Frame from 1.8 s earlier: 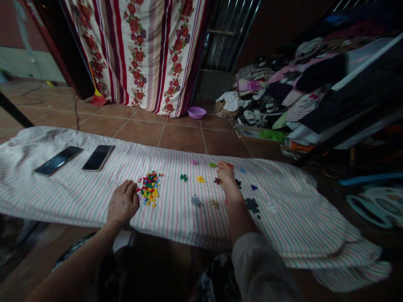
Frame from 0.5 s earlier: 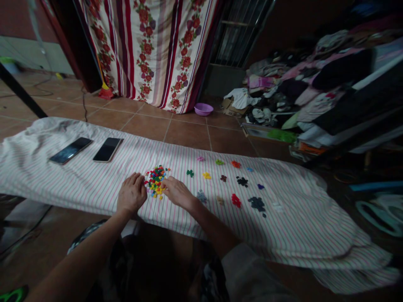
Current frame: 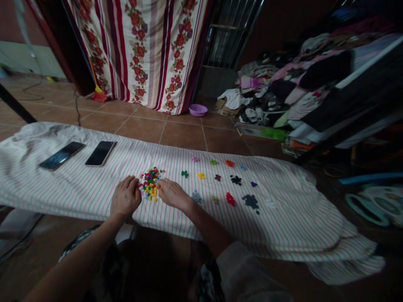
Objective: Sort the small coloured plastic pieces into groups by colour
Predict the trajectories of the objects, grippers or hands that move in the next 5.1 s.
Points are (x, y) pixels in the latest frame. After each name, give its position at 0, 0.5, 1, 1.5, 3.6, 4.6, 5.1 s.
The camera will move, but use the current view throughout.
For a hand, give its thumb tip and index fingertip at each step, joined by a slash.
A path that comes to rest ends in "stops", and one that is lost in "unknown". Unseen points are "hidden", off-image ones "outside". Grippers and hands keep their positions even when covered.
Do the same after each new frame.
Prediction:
small yellow plastic piece: (157, 186) (182, 179) (201, 172) (202, 172) hidden hidden hidden
left hand: (137, 188)/(139, 181) (137, 188)/(139, 181) (136, 187)/(138, 181) (136, 188)/(138, 181) (129, 210)/(125, 201) (124, 205)/(126, 199) (129, 211)/(125, 199)
right hand: (161, 190)/(156, 191) (186, 172)/(181, 174) (207, 171)/(200, 171) (208, 174)/(199, 170) (176, 187)/(175, 186) (210, 182)/(208, 183) (206, 181)/(205, 179)

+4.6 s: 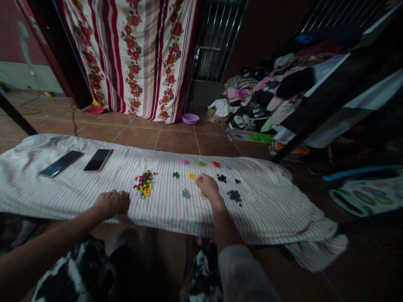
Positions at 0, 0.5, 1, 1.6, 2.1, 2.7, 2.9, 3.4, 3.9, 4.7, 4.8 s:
small yellow plastic piece: hidden hidden hidden hidden (148, 193) (163, 181) (181, 172) (193, 172) (190, 174) hidden hidden
left hand: (120, 204)/(122, 199) (125, 209)/(122, 199) (126, 206)/(126, 201) (127, 206)/(127, 203) (129, 205)/(128, 200) (126, 205)/(127, 199) stops
right hand: (198, 181)/(197, 182) (196, 180)/(195, 179) (197, 180)/(194, 179) (156, 194)/(154, 193) (148, 195)/(148, 194) (164, 183)/(160, 183) (182, 173)/(179, 172) (195, 172)/(191, 170) (194, 174)/(188, 172) (171, 176)/(166, 174) (162, 182)/(157, 181)

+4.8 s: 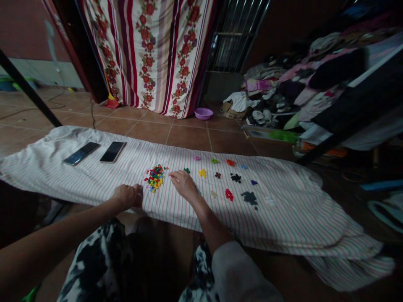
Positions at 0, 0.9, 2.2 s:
small yellow plastic piece: hidden (163, 181) (205, 174)
right hand: (172, 178)/(168, 177) (163, 184)/(161, 185) (208, 177)/(204, 175)

